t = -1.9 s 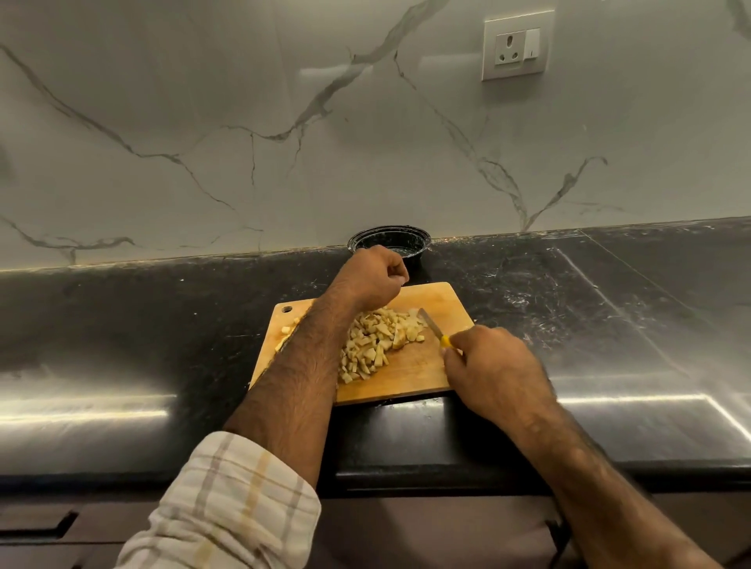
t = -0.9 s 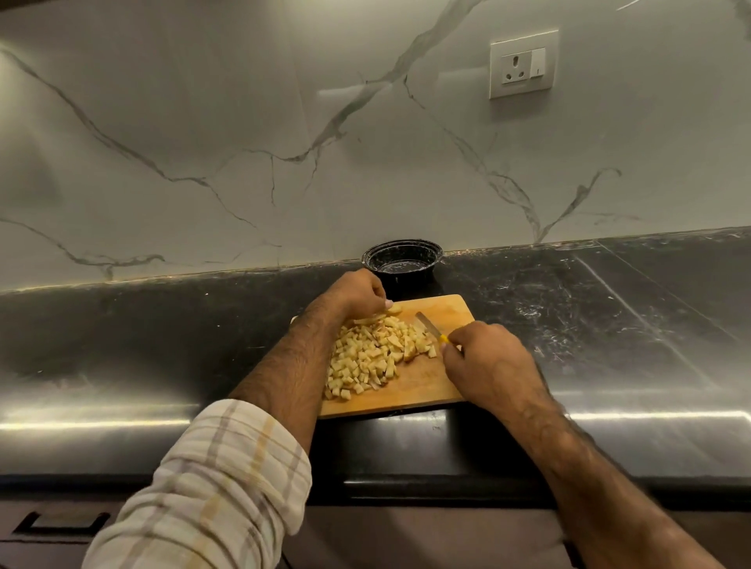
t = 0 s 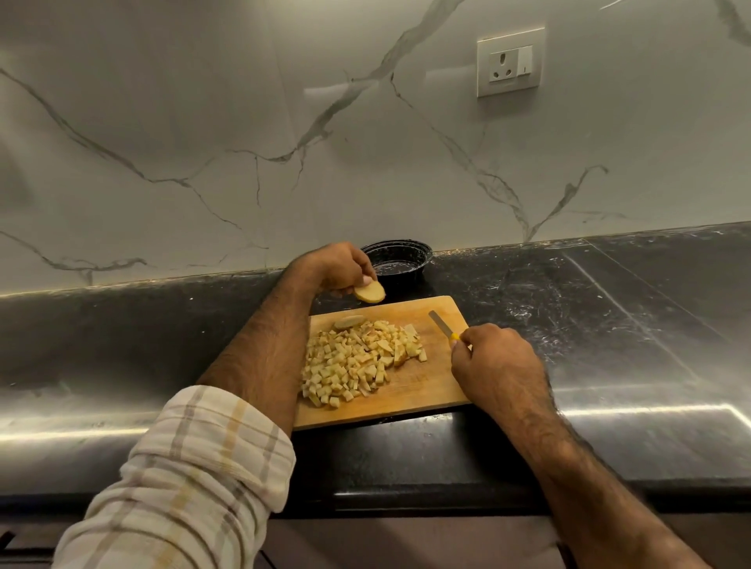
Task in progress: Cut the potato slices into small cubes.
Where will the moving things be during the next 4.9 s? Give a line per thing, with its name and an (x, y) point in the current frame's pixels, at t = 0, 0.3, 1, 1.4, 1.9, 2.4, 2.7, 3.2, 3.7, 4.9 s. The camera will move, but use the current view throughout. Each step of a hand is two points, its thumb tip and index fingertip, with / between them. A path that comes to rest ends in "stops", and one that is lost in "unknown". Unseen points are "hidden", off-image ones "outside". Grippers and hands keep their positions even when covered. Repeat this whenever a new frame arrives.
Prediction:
yellow-handled knife: (453, 338) (466, 334) (453, 335) (453, 338) (450, 353) (437, 340) (465, 335) (483, 334) (460, 332) (461, 341)
potato slice: (370, 292) (428, 330) (439, 322) (439, 321) (438, 320) (438, 321) (441, 321) (449, 321) (449, 324) (440, 323)
left hand: (366, 278)/(372, 281) (420, 314)/(421, 314) (435, 324)/(437, 317) (432, 324)/(435, 317) (431, 325)/(431, 318) (427, 322)/(428, 316) (419, 322)/(426, 318) (449, 325)/(446, 320) (445, 327)/(447, 321) (431, 325)/(433, 314)
right hand: (455, 334)/(464, 345) (467, 332)/(474, 348) (457, 348)/(459, 348) (457, 348)/(461, 351) (458, 365)/(461, 366) (444, 360)/(444, 354) (467, 346)/(474, 357) (487, 344)/(492, 351) (464, 336)/(468, 341) (466, 351)/(470, 358)

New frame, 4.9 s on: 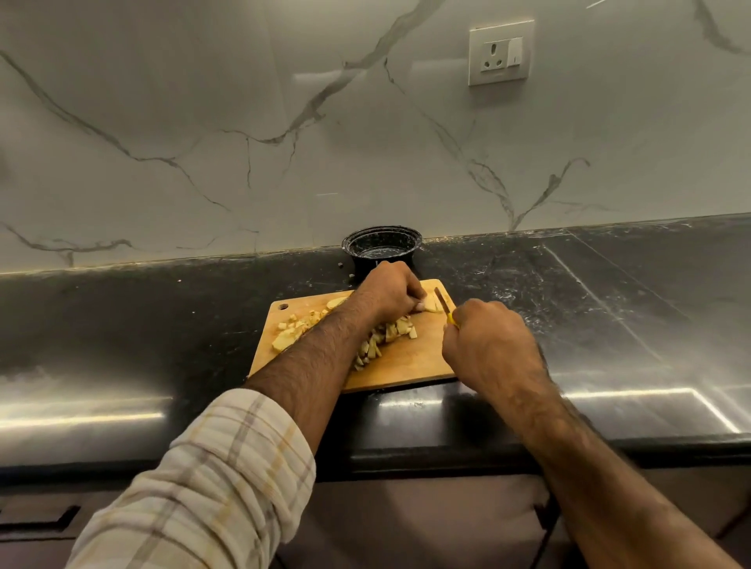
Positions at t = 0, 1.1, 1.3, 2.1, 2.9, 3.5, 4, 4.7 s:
yellow-handled knife: (451, 317) (435, 318) (425, 315) (443, 301) (464, 323) (444, 314) (443, 326) (436, 321)
potato slice: (429, 304) (410, 307) hidden hidden hidden hidden hidden hidden
potato slice: (337, 303) (337, 303) (337, 303) (340, 290) (410, 283) (429, 309) stops
left hand: (420, 305)/(423, 295) (359, 295)/(350, 290) (355, 296)/(350, 292) (339, 301)/(335, 291) (398, 273)/(409, 268) (423, 307)/(426, 300) (426, 312)/(421, 304) (420, 312)/(421, 306)
right hand: (455, 327)/(458, 333) (436, 324)/(446, 329) (425, 322)/(432, 322) (444, 304)/(452, 315) (463, 326)/(471, 342) (449, 321)/(453, 324) (445, 349)/(450, 340) (440, 338)/(443, 336)

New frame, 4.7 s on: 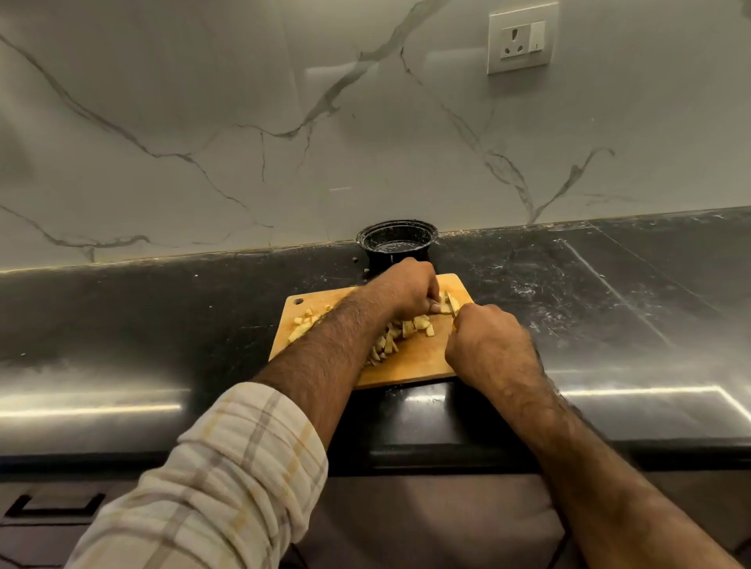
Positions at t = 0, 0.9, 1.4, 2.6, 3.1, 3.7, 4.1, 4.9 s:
yellow-handled knife: (454, 316) (452, 329) (439, 307) (491, 308) (482, 311) (477, 317) (469, 307) (455, 306)
left hand: (436, 306)/(437, 300) (430, 305)/(435, 300) (426, 304)/(431, 300) (459, 302)/(451, 296) (450, 301)/(453, 297) (450, 306)/(452, 301) (450, 302)/(448, 298) (442, 303)/(441, 297)
right hand: (458, 333)/(461, 330) (454, 351)/(459, 344) (444, 322)/(445, 320) (493, 314)/(503, 325) (480, 322)/(490, 322) (474, 325)/(483, 329) (469, 316)/(477, 319) (462, 317)/(464, 319)

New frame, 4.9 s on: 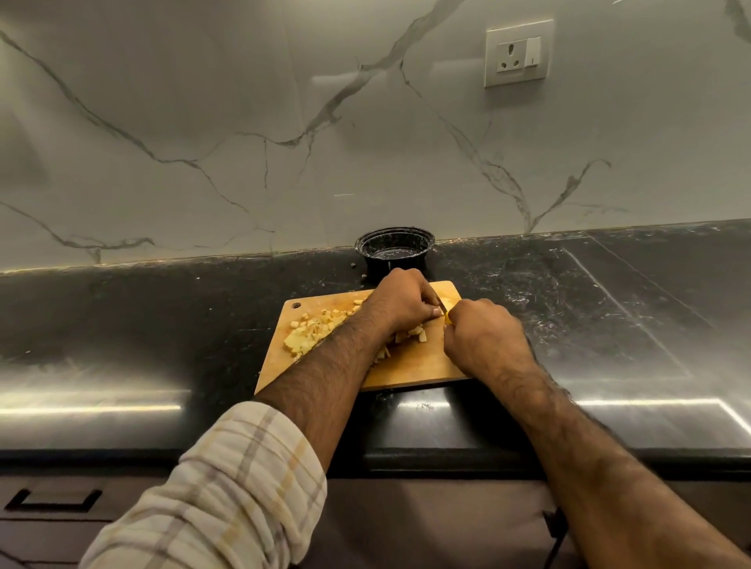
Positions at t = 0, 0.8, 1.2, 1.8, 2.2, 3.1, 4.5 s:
yellow-handled knife: (447, 314) (440, 318) (455, 322) (444, 334) (470, 316) (502, 322) (479, 332)
potato slice: (442, 306) (440, 308) (437, 307) (439, 308) (441, 307) (459, 319) hidden
left hand: (436, 311)/(436, 305) (426, 310)/(429, 306) (423, 308)/(427, 302) (420, 308)/(426, 303) (414, 295)/(417, 287) (470, 337)/(464, 332) (459, 317)/(461, 313)
right hand: (454, 325)/(456, 327) (449, 329)/(450, 329) (455, 333)/(462, 330) (451, 348)/(451, 339) (470, 323)/(480, 334) (507, 323)/(506, 338) (480, 333)/(484, 350)

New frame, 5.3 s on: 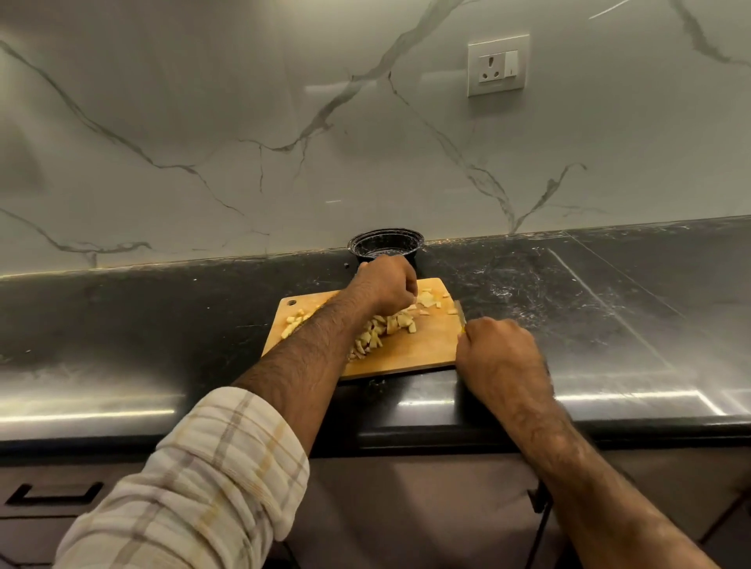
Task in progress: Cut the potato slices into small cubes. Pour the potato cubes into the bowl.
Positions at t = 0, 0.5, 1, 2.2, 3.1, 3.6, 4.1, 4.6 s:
yellow-handled knife: (464, 323) (458, 308) (445, 302) (527, 321) stops
wooden cutting board: (366, 331) (366, 331) (366, 331) (359, 332) (326, 305) (291, 296) (298, 273) (305, 257)
black bowl: (386, 248) (386, 248) (386, 248) (386, 248) (386, 248) (377, 245) (381, 242) (390, 268)
pile of potato cubes: (370, 331) (370, 331) (370, 331) (327, 340) (271, 300) (247, 286) (255, 260) (266, 247)
left hand: (411, 297)/(415, 296) (400, 290)/(397, 289) (381, 289)/(375, 290) (303, 304)/(297, 303) (228, 295)/(241, 307) (188, 295)/(200, 311) (197, 275)/(209, 292) (211, 262)/(215, 274)
right hand: (463, 329)/(470, 347) (458, 307)/(466, 322) (443, 303)/(451, 310) (426, 313)/(444, 301) (404, 291)/(419, 291) (393, 260)/(388, 245) (391, 262)/(388, 255) (415, 278)/(410, 278)

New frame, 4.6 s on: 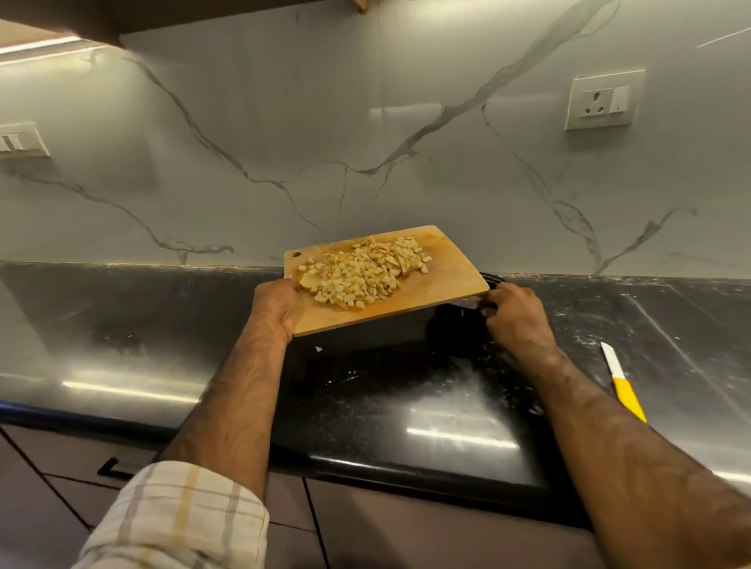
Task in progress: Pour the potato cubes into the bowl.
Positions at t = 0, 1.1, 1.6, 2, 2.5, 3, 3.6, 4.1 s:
wooden cutting board: (380, 279) (453, 291) (464, 299) (465, 296) (473, 297) (477, 300) (470, 296) (466, 292)
black bowl: (466, 300) (467, 366) stops
pile of potato cubes: (359, 272) (425, 284) (429, 294) (430, 291) (442, 299) (443, 312) (434, 315) (443, 323)
left hand: (297, 276)/(297, 287) (370, 278)/(377, 287) (376, 284)/(385, 291) (377, 282)/(384, 290) (380, 282)/(390, 289) (382, 282)/(393, 289) (380, 277)/(389, 283) (376, 276)/(386, 281)
right hand: (493, 314)/(487, 314) (462, 263)/(489, 244) (461, 268)/(463, 266) (464, 290)/(464, 293) (450, 273)/(467, 258) (429, 278)/(440, 273) (444, 305)/(444, 302) (497, 295)/(492, 281)

